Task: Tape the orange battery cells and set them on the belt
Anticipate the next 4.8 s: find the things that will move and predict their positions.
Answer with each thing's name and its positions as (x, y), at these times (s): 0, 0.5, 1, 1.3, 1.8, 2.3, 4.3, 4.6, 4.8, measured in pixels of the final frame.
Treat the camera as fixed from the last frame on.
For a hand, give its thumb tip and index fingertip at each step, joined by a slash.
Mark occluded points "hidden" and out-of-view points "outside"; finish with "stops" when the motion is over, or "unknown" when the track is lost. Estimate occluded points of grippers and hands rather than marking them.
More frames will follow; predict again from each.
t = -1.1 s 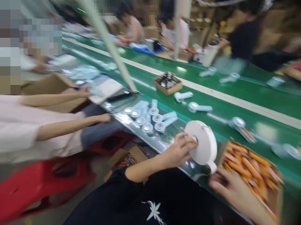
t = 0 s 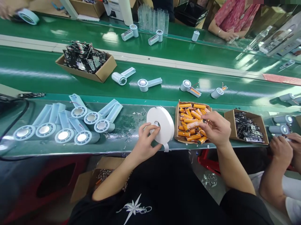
white tape roll: (159, 125) (171, 133) (172, 134) (173, 130) (176, 128) (157, 136) (154, 129) stops
orange battery cell: (195, 124) (190, 129) (193, 131) (195, 131) (208, 130) (255, 124) hidden hidden hidden
light blue fan housing: (149, 83) (149, 83) (149, 83) (149, 83) (149, 83) (149, 83) (184, 90) (187, 91) (183, 90)
left hand: (158, 139)/(162, 128) (158, 141)/(173, 137) (160, 142)/(173, 139) (161, 139)/(173, 137) (169, 139)/(178, 132) (151, 156)/(158, 144) (190, 87)/(181, 89) (188, 88)/(184, 87) (185, 86)/(185, 88)
right hand: (199, 123)/(199, 118) (188, 134)/(194, 127) (185, 136)/(188, 128) (192, 132)/(189, 122) (206, 132)/(213, 127) (249, 128)/(263, 123) (179, 95)/(182, 93) (184, 91)/(185, 93) (183, 94)/(184, 93)

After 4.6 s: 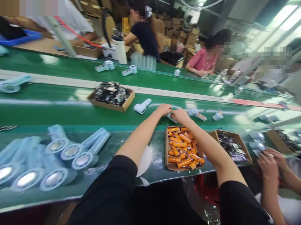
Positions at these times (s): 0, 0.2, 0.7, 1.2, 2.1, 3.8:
white tape roll: (145, 160) (145, 160) (145, 160) (136, 152) (151, 146) (137, 157)
light blue fan housing: (172, 117) (169, 116) (187, 112) stops
left hand: (173, 113)/(170, 111) (171, 110)/(171, 112) (167, 119)/(167, 113) (132, 171)/(134, 155) (146, 164)/(151, 149) (156, 129)/(156, 124)
right hand: (170, 116)/(171, 117) (169, 118)/(170, 117) (185, 127)/(182, 124) (170, 171)/(167, 159) unknown

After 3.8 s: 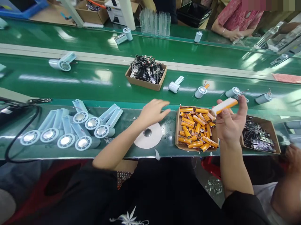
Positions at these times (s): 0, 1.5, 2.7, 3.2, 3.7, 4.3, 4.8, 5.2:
white tape roll: (148, 134) (148, 134) (148, 134) (148, 134) (145, 134) (142, 128) (156, 133) (158, 134)
orange battery cell: (225, 106) (196, 94) hidden hidden (206, 93) (211, 98) stops
orange battery cell: hidden hidden hidden hidden hidden hidden (190, 126) (194, 137)
light blue fan housing: (175, 84) (191, 94) hidden (196, 93) (198, 89) (205, 95) stops
left hand: (168, 109)/(169, 104) (191, 90)/(191, 91) unknown
right hand: (219, 110)/(230, 96) (196, 97)/(194, 94) unknown

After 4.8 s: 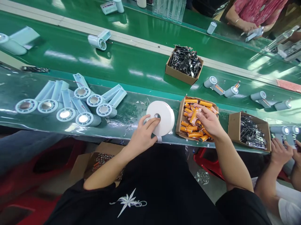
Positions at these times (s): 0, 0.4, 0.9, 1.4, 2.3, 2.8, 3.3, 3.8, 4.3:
white tape roll: (160, 118) (162, 119) (153, 119) (154, 118) (154, 118) (154, 118) (154, 119) (169, 134) (170, 133)
orange battery cell: (194, 116) (199, 125) (193, 129) (179, 137) (178, 141) (179, 142) (194, 140) (192, 142) (188, 141)
left hand: (153, 133)/(159, 121) (154, 133)/(162, 122) (149, 132)/(156, 120) (178, 143)/(181, 134) (177, 148)/(180, 141) (179, 150)/(183, 144) (146, 134)/(154, 123) (157, 144)/(166, 138) (156, 140)/(169, 141)
right hand: (195, 112)/(190, 107) (201, 116)/(196, 116) (196, 126)/(195, 125) (189, 136)/(190, 137) (190, 138)/(192, 140) (181, 144)/(184, 136) (199, 139)/(202, 139) (193, 136)/(193, 134) (187, 140)/(186, 132)

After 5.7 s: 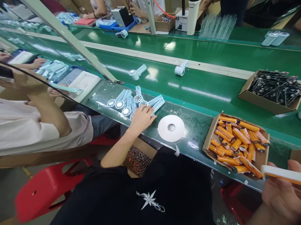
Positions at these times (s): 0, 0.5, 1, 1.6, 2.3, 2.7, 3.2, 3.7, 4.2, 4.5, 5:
white tape roll: (171, 128) (171, 128) (171, 128) (171, 128) (171, 128) (171, 128) (171, 128) (178, 128) (178, 122) (182, 124) (210, 143)
orange battery cell: hidden outside (251, 99) (217, 98) (224, 101) (227, 104) (252, 111) stops
light blue fan housing: (153, 107) (194, 96) (210, 99) (213, 99) (221, 99) (224, 102) (248, 105) stops
left hand: (155, 115)/(154, 110) (182, 102)/(189, 99) (205, 99)/(207, 99) (213, 94)/(214, 95) (218, 93)/(219, 95) (220, 96)/(220, 98) (202, 122)/(210, 114) (173, 144)/(177, 133) (174, 135)/(179, 128) (179, 138)/(183, 129) (195, 153)/(209, 146)

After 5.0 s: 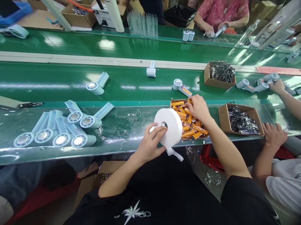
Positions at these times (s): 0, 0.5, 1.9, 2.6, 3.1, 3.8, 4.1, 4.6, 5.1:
white tape roll: (168, 127) (164, 129) (168, 133) (143, 124) (143, 124) (143, 124) (143, 124) (143, 124) (138, 125)
orange battery cell: (190, 102) (186, 121) (194, 119) (203, 117) (203, 123) (185, 86) (181, 90) (182, 86) (183, 81)
light blue fan housing: (151, 70) (151, 70) (151, 70) (151, 70) (172, 64) (175, 89) (176, 89) (179, 87) (178, 84)
left hand: (163, 142)/(168, 129) (157, 140)/(167, 132) (170, 154)/(178, 144) (167, 83)/(164, 71) (164, 79)/(163, 72) (175, 88)/(176, 90) (179, 86)/(179, 87) (180, 83)/(181, 84) (140, 141)/(144, 128)
right hand: (189, 102)/(188, 101) (187, 119)/(184, 115) (199, 116)/(204, 109) (201, 119)/(211, 117) (201, 126)/(208, 129) (183, 89)/(184, 84) (180, 93)/(179, 89) (174, 91)/(177, 88) (198, 127)/(195, 127)

